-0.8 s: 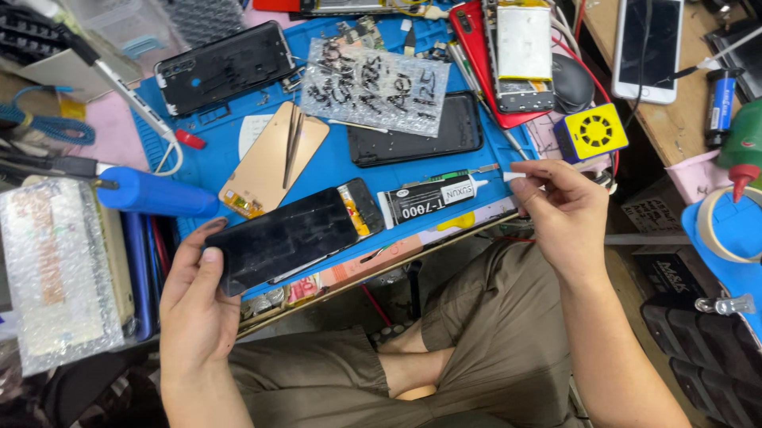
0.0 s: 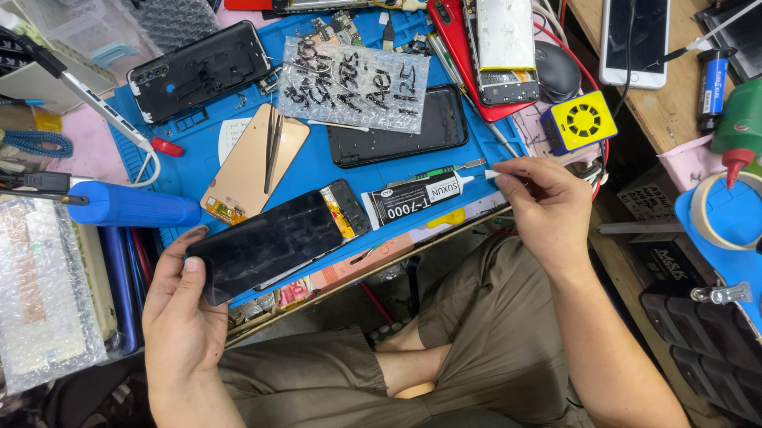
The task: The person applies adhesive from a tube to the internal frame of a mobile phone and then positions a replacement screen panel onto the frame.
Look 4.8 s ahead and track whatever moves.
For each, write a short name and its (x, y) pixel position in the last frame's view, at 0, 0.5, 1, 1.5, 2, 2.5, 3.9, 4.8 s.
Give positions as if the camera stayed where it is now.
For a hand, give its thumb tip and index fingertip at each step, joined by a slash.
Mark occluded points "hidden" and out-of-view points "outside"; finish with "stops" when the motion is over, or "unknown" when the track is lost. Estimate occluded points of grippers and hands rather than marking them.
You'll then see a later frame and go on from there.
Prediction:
black phone screen panel: (268, 246) (267, 247) (267, 246) (269, 245) (269, 246) (268, 247) (251, 246) (267, 236)
phone body with open internal frame: (289, 244) (289, 245) (289, 244) (292, 242) (292, 242) (291, 245) (263, 253) (269, 259)
small white tube cap: (492, 175) (494, 176) (495, 176) (495, 175) (477, 190) (480, 183) hidden (484, 175)
left hand: (193, 259)/(201, 231) (192, 258)/(201, 232) (194, 258)/(201, 233) (196, 257)/(204, 231) (197, 258)/(205, 232) (199, 258)/(205, 232) (177, 256)/(180, 227) (283, 300)/(235, 230)
right hand: (499, 179)/(500, 165) (501, 180)/(502, 165) (503, 180)/(502, 166) (509, 171)/(497, 170) (487, 173)/(485, 206) (485, 190)/(481, 176) (402, 245)/(388, 185) (323, 261)/(263, 157)

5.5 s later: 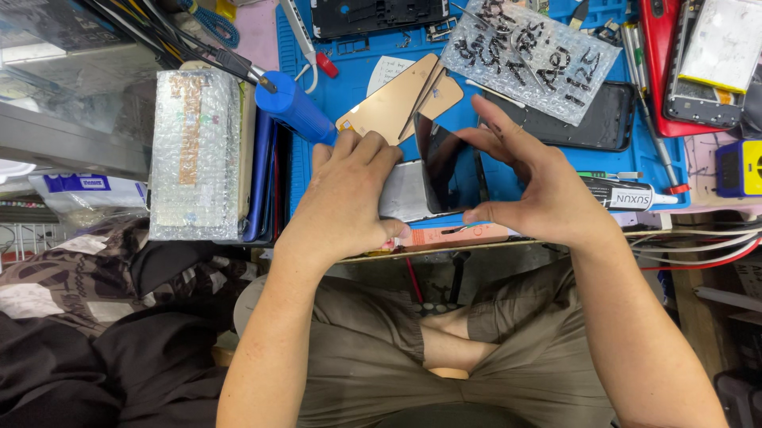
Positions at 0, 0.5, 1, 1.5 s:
black phone screen panel: (448, 164) (424, 196) (413, 202) (441, 185)
phone body with open internal frame: (407, 191) (420, 203) (424, 195) (427, 191)
left hand: (400, 243)/(394, 165) (422, 226)/(405, 182) (422, 230)/(412, 166) (412, 235)/(403, 162)
right hand: (472, 223)/(479, 101) (463, 230)/(465, 108) (460, 232)/(458, 120) (481, 226)/(475, 109)

